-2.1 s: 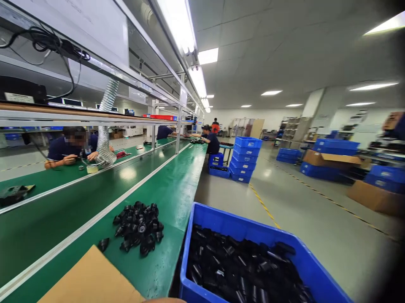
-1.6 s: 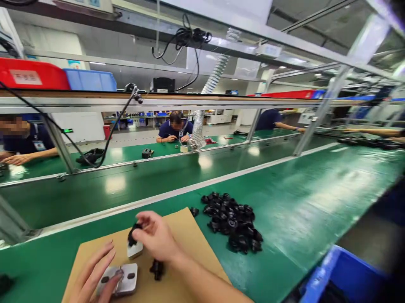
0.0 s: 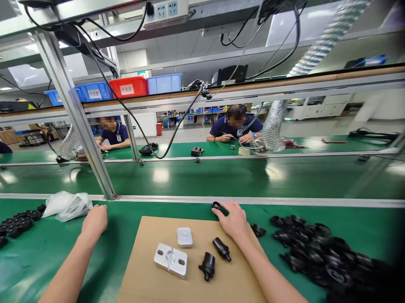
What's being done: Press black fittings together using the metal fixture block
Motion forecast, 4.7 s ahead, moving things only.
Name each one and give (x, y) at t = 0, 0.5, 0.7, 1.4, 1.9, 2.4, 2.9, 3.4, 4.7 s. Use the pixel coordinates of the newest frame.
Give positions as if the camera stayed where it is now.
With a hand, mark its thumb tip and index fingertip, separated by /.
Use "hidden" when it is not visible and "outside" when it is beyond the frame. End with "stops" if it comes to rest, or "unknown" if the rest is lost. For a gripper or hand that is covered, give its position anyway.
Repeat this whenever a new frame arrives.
slotted metal fixture base: (171, 259) (171, 259) (171, 259) (171, 259) (171, 259) (171, 259) (172, 260) (171, 259) (182, 268)
black plastic fitting: (218, 207) (219, 204) (219, 205) (221, 208) (217, 211) (225, 239) (257, 273) stops
black plastic fitting: hidden hidden hidden hidden hidden (145, 218) (167, 259) (181, 239) (181, 250)
left hand: (99, 217)/(105, 214) (105, 216)/(111, 211) (113, 217)/(115, 208) (116, 222)/(119, 211) (118, 222)/(120, 212) (149, 218)/(147, 205) (173, 286)/(167, 219) (164, 275)/(166, 220) (176, 261)/(162, 221)
right hand: (216, 206)/(217, 203) (218, 207)/(218, 204) (218, 207)/(217, 204) (218, 206)/(220, 203) (215, 211)/(215, 209) (220, 227)/(230, 235) (174, 270)/(164, 246) (180, 240)/(179, 232) (183, 255)/(184, 255)

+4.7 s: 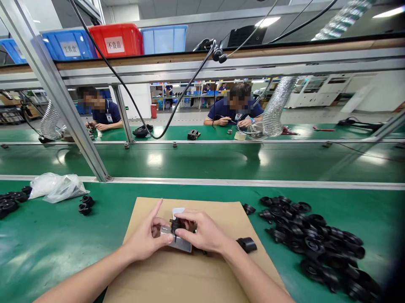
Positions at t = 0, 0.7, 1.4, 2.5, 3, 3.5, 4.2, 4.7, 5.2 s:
slotted metal fixture base: (177, 240) (173, 240) (168, 230) (162, 221) hidden hidden (168, 246) (166, 241) (164, 246)
small square metal press block: (178, 212) (180, 212) (171, 219) (170, 216) (168, 229) (166, 218) (164, 240) (163, 222) (159, 248)
black plastic fitting: (177, 226) (173, 235) hidden hidden hidden hidden hidden hidden hidden
left hand: (172, 235)/(159, 200) (166, 255)/(167, 204) (173, 248)/(163, 199) (172, 232)/(161, 195) (168, 239)/(169, 199) (175, 235)/(159, 195) (169, 256)/(168, 203) (171, 245)/(162, 195) (158, 266)/(168, 208)
right hand: (179, 230)/(180, 230) (184, 220)/(180, 199) (178, 228)/(168, 215) (167, 230)/(172, 216) (172, 244)/(161, 224) (166, 233)/(167, 218) (169, 253)/(158, 236) (166, 239)/(166, 221) (163, 262)/(152, 241)

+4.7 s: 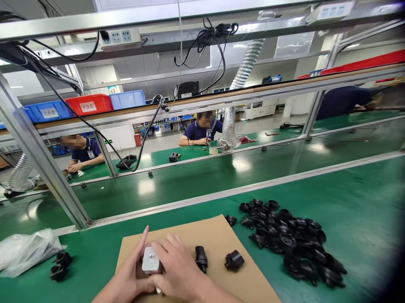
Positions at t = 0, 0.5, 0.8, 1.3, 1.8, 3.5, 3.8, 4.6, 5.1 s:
slotted metal fixture base: (158, 285) (157, 292) (157, 297) (160, 287) (159, 277) (156, 273) stops
small square metal press block: (151, 260) (148, 296) (151, 274) (154, 266) (170, 241) stops
black plastic fitting: hidden hidden hidden hidden (148, 259) hidden (220, 245) stops
black plastic fitting: (63, 259) (63, 259) (63, 259) (63, 259) (63, 259) hidden (83, 242) (146, 222) (154, 225)
left hand: (159, 285)/(147, 228) outside/(154, 242) outside/(145, 234) (159, 292)/(142, 231) (148, 265)/(143, 241) (66, 254)/(67, 248) (88, 243)/(86, 238) (146, 231)/(151, 215) (155, 221)/(156, 219)
right hand: (154, 280)/(152, 258) outside/(138, 287) (159, 293)/(146, 268) (156, 286)/(145, 250) (162, 252)/(159, 235) (211, 225)/(214, 232) (202, 223)/(203, 228) (175, 243)/(172, 246) (168, 245)/(161, 236)

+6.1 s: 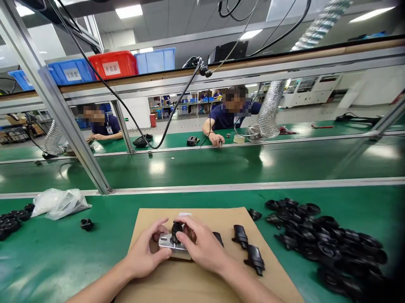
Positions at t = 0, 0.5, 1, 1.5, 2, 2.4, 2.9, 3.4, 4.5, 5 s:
slotted metal fixture base: (173, 246) (173, 247) (175, 249) (174, 245) (170, 248) (167, 250) (162, 241) (174, 245) (174, 260) (173, 269)
small square metal press block: (185, 215) (185, 215) (185, 215) (186, 218) (181, 223) (172, 235) (171, 236) (167, 236) (166, 244) (169, 247)
black plastic fitting: (177, 231) (176, 233) (176, 234) (174, 240) (172, 240) hidden hidden hidden hidden hidden
left hand: (169, 250)/(168, 220) (170, 245)/(168, 221) (171, 245)/(168, 221) (168, 258)/(169, 222) (175, 271)/(162, 216) (171, 266)/(162, 216) (162, 255)/(159, 207) (165, 253)/(165, 210) (172, 276)/(162, 210) (176, 277)/(164, 212)
right hand: (180, 232)/(174, 223) (178, 239)/(173, 226) (178, 239)/(174, 227) (187, 225)/(183, 209) (181, 232)/(178, 214) (177, 249)/(166, 231) (178, 251)/(167, 228) (171, 262)/(169, 234) (167, 268)/(165, 235) (176, 265)/(166, 240)

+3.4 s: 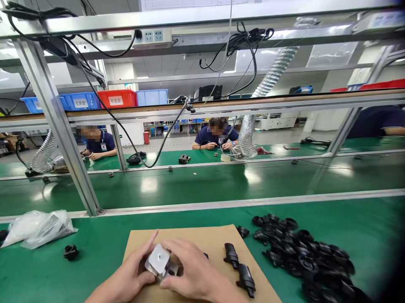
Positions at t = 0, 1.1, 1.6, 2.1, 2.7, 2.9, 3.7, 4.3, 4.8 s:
slotted metal fixture base: (166, 269) (165, 288) (164, 302) outside (165, 302) (165, 300) (160, 280) stops
small square metal press block: (158, 259) (158, 269) (160, 272) (158, 288) (161, 273) (160, 270) (173, 237) (175, 239) (177, 241)
black plastic fitting: hidden hidden hidden hidden hidden hidden (160, 272) (168, 244) (211, 215)
left hand: (156, 279)/(157, 230) outside/(154, 231) outside/(156, 233) outside/(150, 233) outside/(151, 234) (166, 302)/(150, 234) (160, 281)/(157, 238) (154, 271)/(156, 251) (155, 269)/(159, 249)
right hand: (163, 289)/(160, 256) (158, 296)/(157, 258) (168, 292)/(158, 262) outside/(152, 274) (171, 292)/(158, 268) (171, 289)/(156, 263) (173, 251)/(172, 232) (173, 241)/(169, 230) (209, 214)/(206, 207)

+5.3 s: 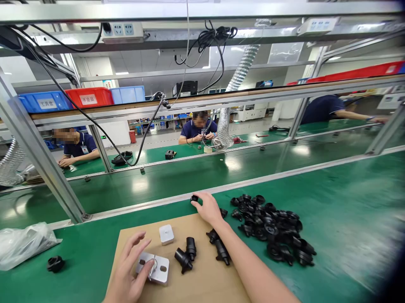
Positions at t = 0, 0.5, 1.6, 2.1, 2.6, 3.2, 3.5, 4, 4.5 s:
slotted metal fixture base: (153, 268) (154, 267) (152, 268) (154, 265) (156, 266) (157, 265) (156, 265) (154, 257) (150, 261)
small square metal press block: (166, 234) (166, 234) (166, 234) (166, 234) (166, 234) (166, 234) (165, 234) (162, 232) (155, 244)
black plastic fitting: (56, 263) (56, 263) (155, 238) (159, 240) (157, 248) (158, 249) (157, 254) (154, 251) hidden
left hand: (146, 258)/(149, 241) (101, 237)/(105, 217) (151, 283)/(141, 226) (146, 268)/(145, 231) (147, 268)/(146, 231) (149, 264)/(146, 232) (148, 268)/(146, 232) (147, 272)/(144, 231) (152, 273)/(145, 230)
right hand: (194, 201)/(191, 194) (190, 205)/(190, 201) (153, 248)/(149, 234) (161, 245)/(153, 229) (159, 256)/(153, 241) (158, 255)/(153, 243) (161, 244)/(156, 231) (164, 237)/(159, 221) (155, 253)/(144, 243)

